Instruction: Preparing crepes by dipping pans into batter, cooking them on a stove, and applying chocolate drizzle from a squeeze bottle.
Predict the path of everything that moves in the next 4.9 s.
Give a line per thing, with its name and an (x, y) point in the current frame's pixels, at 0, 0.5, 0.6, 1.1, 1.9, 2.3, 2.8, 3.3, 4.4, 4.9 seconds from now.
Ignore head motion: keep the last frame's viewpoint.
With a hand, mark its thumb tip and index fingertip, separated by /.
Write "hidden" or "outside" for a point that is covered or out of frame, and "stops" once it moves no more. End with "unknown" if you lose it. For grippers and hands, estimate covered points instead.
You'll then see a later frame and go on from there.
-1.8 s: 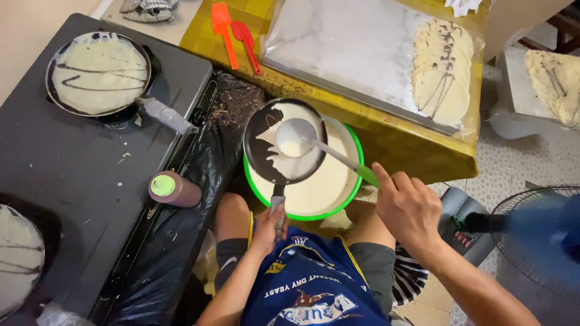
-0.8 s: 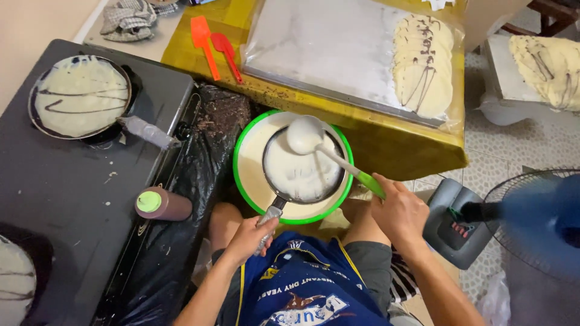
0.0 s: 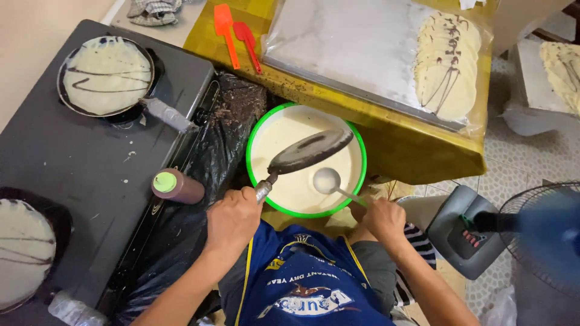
black crepe pan with wrapped handle: (310, 152) (302, 154) (299, 153) (299, 140) (158, 65) (105, 76) hidden hidden (107, 78) (107, 78)
black crepe pan with wrapped handle: (106, 76) (106, 76) (106, 76) (106, 76) outside (358, 100) (453, 88) (451, 91) (181, 129) (143, 192)
ladle with green handle: (346, 193) (340, 200) (341, 203) (351, 207) stops
chocolate squeeze bottle with green cap: (179, 187) (179, 187) (179, 187) (179, 187) (179, 187) (179, 187) hidden hidden hidden (230, 173)
left hand: (263, 195)/(245, 205) (253, 194)/(253, 201) (255, 194)/(257, 200) (265, 198)/(261, 200) (201, 129)/(209, 139) (152, 113)/(162, 122) (200, 150)/(210, 156) (228, 186)/(250, 190) (240, 216)/(225, 197) (194, 266)/(192, 280)
right hand: (374, 212)/(372, 210) (359, 219)/(355, 218) (347, 208)/(361, 216) (229, 129)/(236, 113) (257, 46)/(265, 80) (398, 174)/(377, 164) (452, 161)/(472, 135) (458, 161)/(474, 132) (255, 185)/(255, 203) (221, 183)/(233, 151)

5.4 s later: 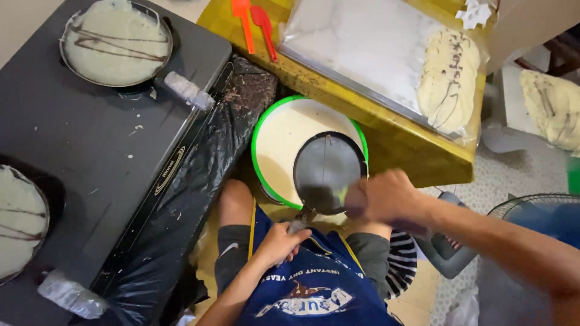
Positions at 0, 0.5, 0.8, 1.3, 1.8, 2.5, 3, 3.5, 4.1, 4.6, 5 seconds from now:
black crepe pan with wrapped handle: (330, 173) (260, 143) (119, 153) (268, 150) (327, 157) (287, 152) (301, 147) (288, 129) (317, 129) (324, 157) (331, 149)
ladle with green handle: (351, 201) (351, 201) (351, 201) (351, 201) (351, 201) (354, 166) (360, 167) (353, 138) (350, 154) (352, 154) (382, 153)
chocolate squeeze bottle with green cap: (381, 206) (347, 146) (218, 143) (196, 152) stops
left hand: (309, 232)/(299, 242) (255, 229)/(245, 243) (171, 257)/(166, 277) (249, 241)/(241, 248) (297, 217)/(283, 229) (262, 207)/(243, 212) (276, 188)/(264, 200) (273, 175)/(268, 192) (305, 185)/(304, 200) (303, 193)/(290, 206) (302, 204)/(296, 216)
right hand: (360, 205)/(368, 191) (329, 145)/(348, 119) (206, 164)/(220, 133) (334, 129)/(337, 131) (411, 244)/(411, 233) (375, 180)/(373, 179) (406, 197)/(400, 180) (398, 177)/(393, 157) (401, 194)/(394, 176) (381, 191)/(383, 173) (417, 196)/(421, 176)

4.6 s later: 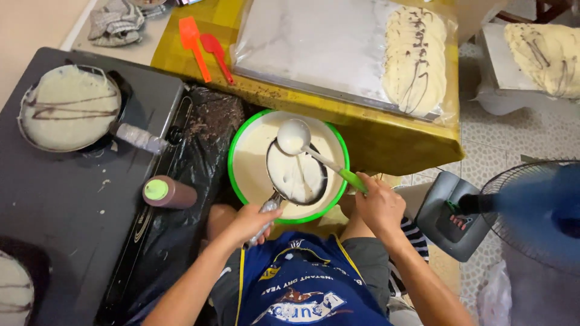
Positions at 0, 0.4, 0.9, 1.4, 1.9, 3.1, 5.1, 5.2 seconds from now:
black crepe pan with wrapped handle: (296, 170) (300, 162) (280, 164) (280, 166) (290, 168) outside hidden hidden
black crepe pan with wrapped handle: (9, 292) (9, 292) (9, 292) (9, 292) (9, 292) (113, 154) (230, 96) (176, 135)
ladle with green handle: (324, 161) (350, 157) (352, 158) (331, 199) (326, 209) hidden hidden (341, 214)
left hand: (281, 211)/(271, 225) (280, 222)/(276, 236) (266, 218)/(254, 228) (236, 215)/(236, 222) (253, 221)/(253, 219) (65, 314)/(86, 314) (306, 186)/(286, 164) (282, 205)/(271, 196)
right hand: (360, 193)/(359, 175) (392, 195)/(393, 174) (381, 194)/(385, 178) (355, 211)/(353, 206) (327, 214)/(347, 208) (197, 248)/(173, 232) (318, 146)/(299, 166) (280, 179)/(258, 192)

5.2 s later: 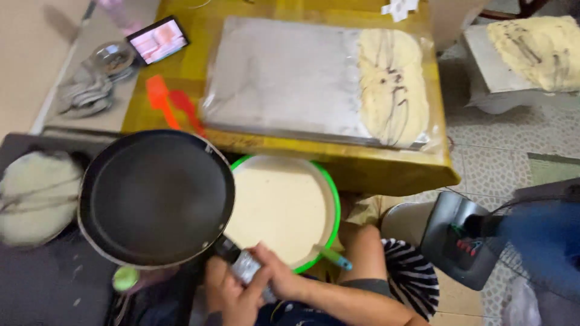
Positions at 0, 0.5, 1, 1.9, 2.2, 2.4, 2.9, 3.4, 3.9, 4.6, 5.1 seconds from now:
black crepe pan with wrapped handle: (157, 199) outside (248, 252) (193, 244) outside (118, 281) (245, 233) (253, 220) (245, 209) (252, 189) (294, 232)
ladle with green handle: (333, 257) (333, 257) (333, 257) (333, 257) (333, 257) (333, 257) (324, 236) (330, 230) (290, 235) (278, 266) (309, 238)
chocolate squeeze bottle with green cap: (140, 279) (143, 277) (282, 280) (274, 237) (152, 295) (150, 293) (145, 289) stops
left hand: (266, 270)/(256, 257) outside outside outside outside outside (236, 303)/(232, 317) (235, 280)/(223, 292) (230, 268)/(234, 282) (267, 267)/(272, 277) (274, 277)/(268, 291)
right hand: (260, 245)/(239, 259) (148, 296)/(156, 245) (265, 292)/(272, 238) (260, 256)/(269, 210) (152, 318)/(150, 273) (172, 293)/(173, 281) (347, 231)/(345, 236) (380, 233)/(378, 221) (357, 245)/(341, 226) (368, 273)/(344, 258) (361, 260)/(356, 236)

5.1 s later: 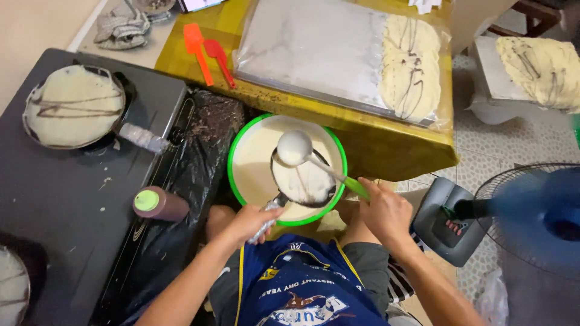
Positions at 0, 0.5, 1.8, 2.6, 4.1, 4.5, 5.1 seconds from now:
black crepe pan with wrapped handle: (74, 107) (74, 107) (74, 107) (66, 53) (419, 26) outside (47, 227)
black crepe pan with wrapped handle: (303, 177) (317, 167) (265, 159) (180, 93) hidden hidden (77, 107)
ladle with green handle: (324, 168) (340, 156) (322, 206) (340, 209) stops
left hand: (282, 209)/(274, 223) (287, 230)/(286, 242) (243, 215)/(242, 220) (208, 168)/(220, 182) unknown
right hand: (363, 200)/(361, 181) (383, 193)/(378, 171) (325, 213)/(335, 218) (145, 103)/(139, 116) (429, 87)/(439, 62) (411, 67)/(422, 58) (186, 214)/(193, 176)

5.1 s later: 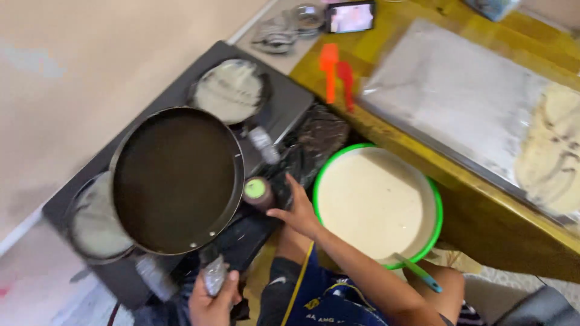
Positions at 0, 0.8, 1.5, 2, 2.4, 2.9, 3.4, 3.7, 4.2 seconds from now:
black crepe pan with wrapped handle: (178, 181) (378, 236) (261, 184) (236, 192) (348, 212) (365, 193) (364, 189) (346, 182) (363, 167)
ladle with green handle: (418, 271) (418, 271) (418, 271) (418, 271) (409, 247) (446, 236) (417, 217) (418, 192) (408, 223)
chocolate squeeze bottle with green cap: (259, 194) (428, 254) (363, 209) (299, 204) (258, 201) stops
left hand: (238, 271)/(230, 266) (349, 291)/(337, 306) (271, 277)/(270, 289) (256, 296)/(256, 297) (320, 266)/(310, 276) (324, 231)/(305, 231) (332, 221)/(323, 238) (317, 227)/(316, 247) (346, 240)/(343, 253)
right hand: (271, 211)/(287, 179) (411, 262)/(424, 235) (345, 212)/(360, 189) (306, 231)/(315, 202) (419, 261)/(419, 263) (498, 272)/(497, 260) (467, 272)/(461, 246) (471, 248)/(462, 224) (485, 282)/(462, 259)

